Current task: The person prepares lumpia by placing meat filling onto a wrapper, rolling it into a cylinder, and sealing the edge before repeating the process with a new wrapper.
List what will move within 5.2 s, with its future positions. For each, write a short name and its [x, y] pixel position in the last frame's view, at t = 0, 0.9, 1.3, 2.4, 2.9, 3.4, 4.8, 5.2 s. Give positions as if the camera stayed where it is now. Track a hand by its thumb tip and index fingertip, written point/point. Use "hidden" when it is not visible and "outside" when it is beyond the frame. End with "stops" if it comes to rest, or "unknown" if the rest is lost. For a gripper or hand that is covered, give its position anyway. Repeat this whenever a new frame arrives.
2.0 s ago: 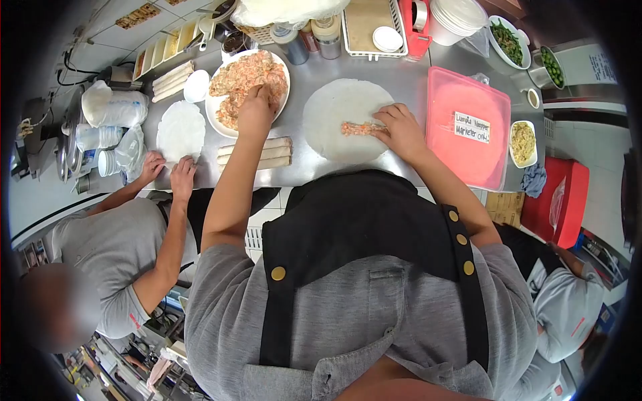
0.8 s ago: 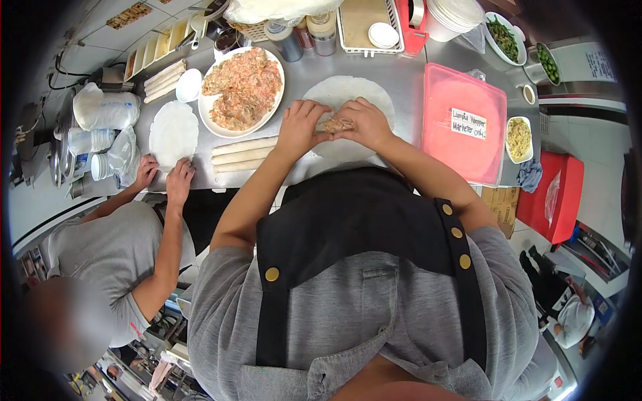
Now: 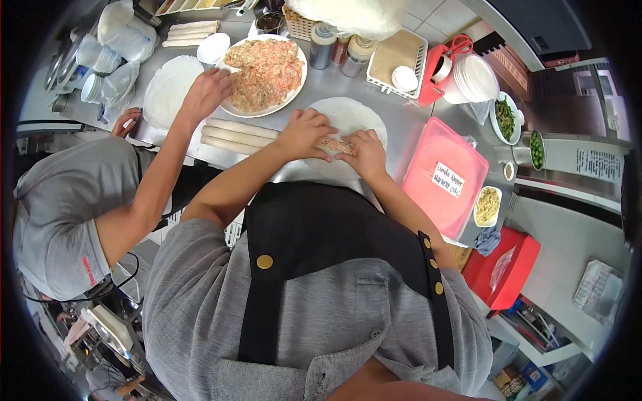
strip of meat filling: [335, 145] [333, 145] [332, 144] [334, 144] [331, 143] [318, 140] [330, 142] [336, 145]
left hand: [329, 151]/[334, 135] [314, 152]/[325, 125] [267, 103]/[266, 95] [265, 115]/[260, 106] [316, 142]/[313, 132] [307, 145]/[309, 136] [263, 117]/[277, 103] [292, 127]/[291, 119]
right hand: [338, 153]/[344, 141] [344, 163]/[350, 143] [343, 164]/[349, 143] [344, 164]/[350, 143] [338, 159]/[345, 143] [322, 149]/[327, 141] [340, 149]/[345, 136] [364, 147]/[367, 138]

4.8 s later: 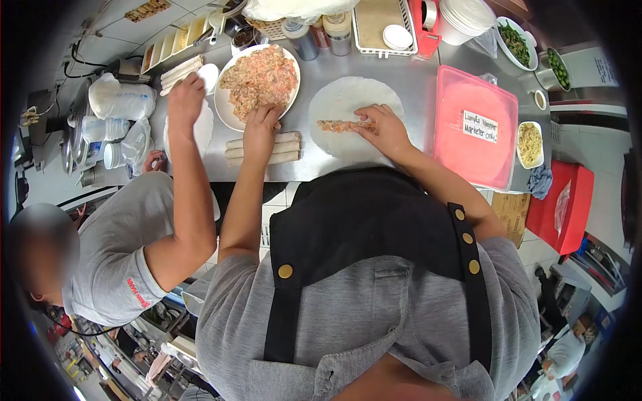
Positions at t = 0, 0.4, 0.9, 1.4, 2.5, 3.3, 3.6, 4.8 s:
strip of meat filling: [345, 126] [353, 126] [367, 125] [355, 127] [358, 127] [364, 127] [360, 128] [358, 127]
left hand: [274, 125]/[281, 107] [302, 124]/[299, 118] [374, 127]/[378, 120] [307, 99]/[307, 95] [348, 131]/[340, 125] [335, 139]/[336, 122] [331, 138]/[333, 125] [322, 135]/[326, 120]
right hand: [357, 130]/[358, 115] [381, 119]/[381, 109] [379, 122]/[380, 114] [375, 137]/[377, 120] [373, 135]/[372, 123] [391, 137]/[392, 123] stops

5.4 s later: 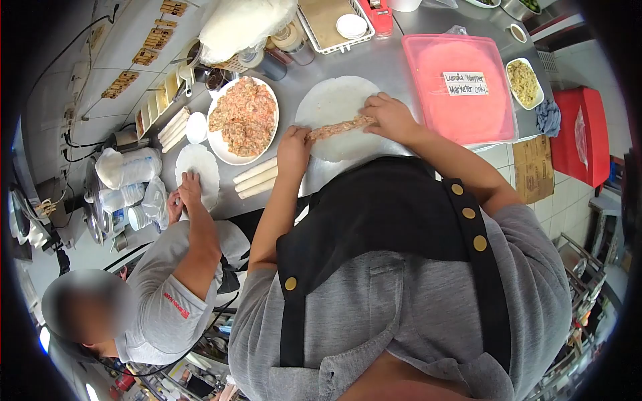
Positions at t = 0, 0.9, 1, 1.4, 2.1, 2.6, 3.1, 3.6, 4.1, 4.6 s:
round white lumpia wrapper: [341, 118] [339, 114] [338, 114] [338, 102] [336, 109] [335, 108] [331, 112] [335, 109] stops
left hand: [314, 143]/[308, 128] [322, 142]/[331, 132] [320, 139]/[329, 129] [314, 112]/[316, 97] [378, 128]/[370, 107] [368, 131]/[355, 113] [342, 132]/[330, 121] [339, 134]/[334, 114] [351, 130]/[345, 119] [332, 133]/[329, 123]
right hand: [369, 129]/[363, 114] [368, 131]/[353, 123] [370, 129]/[354, 122] [358, 102]/[349, 89] [329, 83]/[332, 88] [337, 97]/[332, 98] [342, 105]/[329, 98] [351, 128]/[343, 112] [355, 127]/[355, 116] [369, 122]/[366, 113]

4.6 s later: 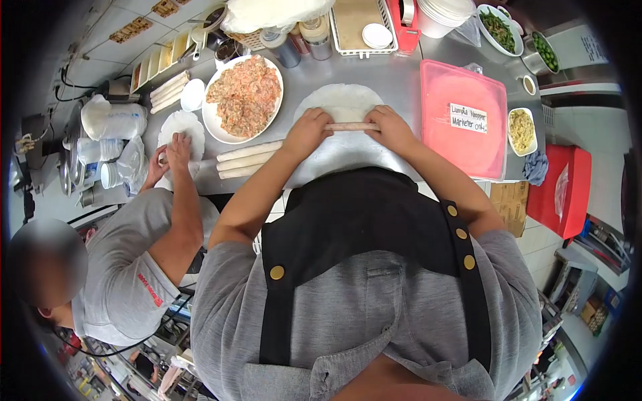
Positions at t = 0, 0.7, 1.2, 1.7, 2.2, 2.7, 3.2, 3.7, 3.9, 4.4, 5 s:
round white lumpia wrapper: [343, 113] [342, 115] [342, 110] [340, 108] [337, 107] [337, 101] [337, 100] [337, 101] [335, 102] [356, 122] [360, 122]
left hand: [330, 134]/[331, 123] [304, 136]/[309, 124] [342, 142]/[346, 131] [338, 129]/[340, 119] [327, 124]/[326, 109] [335, 117]/[337, 105] [333, 113]/[335, 98] [324, 112]/[326, 97] [322, 113]/[324, 97] [190, 92]/[191, 96] [166, 103]/[173, 99]
right hand: [369, 132]/[369, 123] [374, 134]/[374, 124] [353, 135]/[350, 126] [355, 131]/[351, 120] [354, 124]/[348, 111] [357, 116]/[346, 104] [357, 111]/[346, 97] [343, 110]/[337, 96] [344, 109]/[338, 96] [359, 138]/[347, 118] [360, 142]/[346, 130]

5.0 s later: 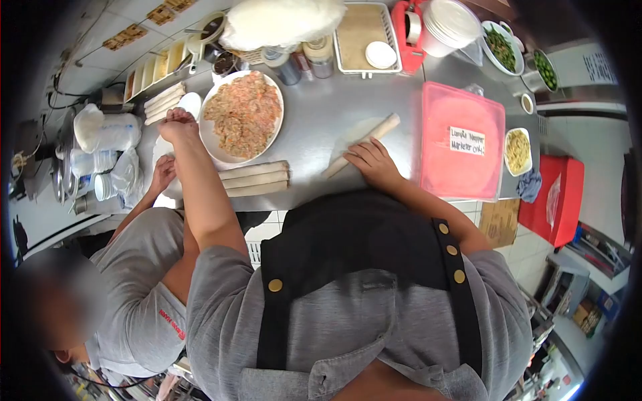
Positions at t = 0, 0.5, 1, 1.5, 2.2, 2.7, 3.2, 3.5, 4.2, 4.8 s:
round white lumpia wrapper: [361, 145] [365, 144] [364, 146] [362, 148] [363, 147] [362, 147] [359, 139] [356, 141] [351, 132] [337, 122]
left hand: [162, 118]/[170, 115] [357, 129]/[363, 125] [360, 134]/[384, 124] [323, 153]/[338, 148] [363, 133]/[381, 124] [312, 177]/[324, 175] [351, 164]/[351, 153] [346, 161]/[345, 149] [345, 147]/[346, 137] [323, 143]/[319, 122]
right hand: [360, 166]/[347, 154] [361, 165]/[350, 156] [360, 166]/[348, 156] [367, 160]/[360, 151] [366, 160]/[359, 151] [367, 158]/[358, 150] [366, 151]/[356, 145] [370, 147]/[359, 139] [363, 137]/[356, 127] [344, 123]/[336, 102]

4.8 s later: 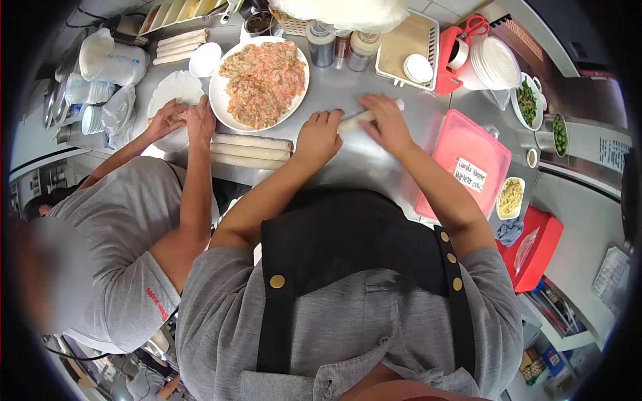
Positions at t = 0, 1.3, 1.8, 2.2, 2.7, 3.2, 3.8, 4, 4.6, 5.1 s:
round white lumpia wrapper: [357, 119] [374, 114] [397, 138] [394, 152] [402, 150] [394, 143] [410, 156] [410, 161] [395, 181] [418, 166]
left hand: [336, 135]/[339, 114] [304, 60]/[300, 40] [390, 156]/[396, 148] [407, 151]/[402, 140] [386, 171]/[390, 167] [391, 157]/[393, 152] [396, 168]/[402, 147] [395, 181]/[418, 166] [401, 175]/[406, 168] [408, 198]/[420, 184]
right hand: [363, 122]/[363, 99] [338, 113]/[358, 118] [362, 137]/[379, 135] [369, 143]/[388, 133] [365, 152]/[387, 149] [362, 143]/[382, 130] [368, 152]/[389, 153] [369, 162]/[388, 160] [358, 180]/[373, 176] [378, 169]/[397, 166]

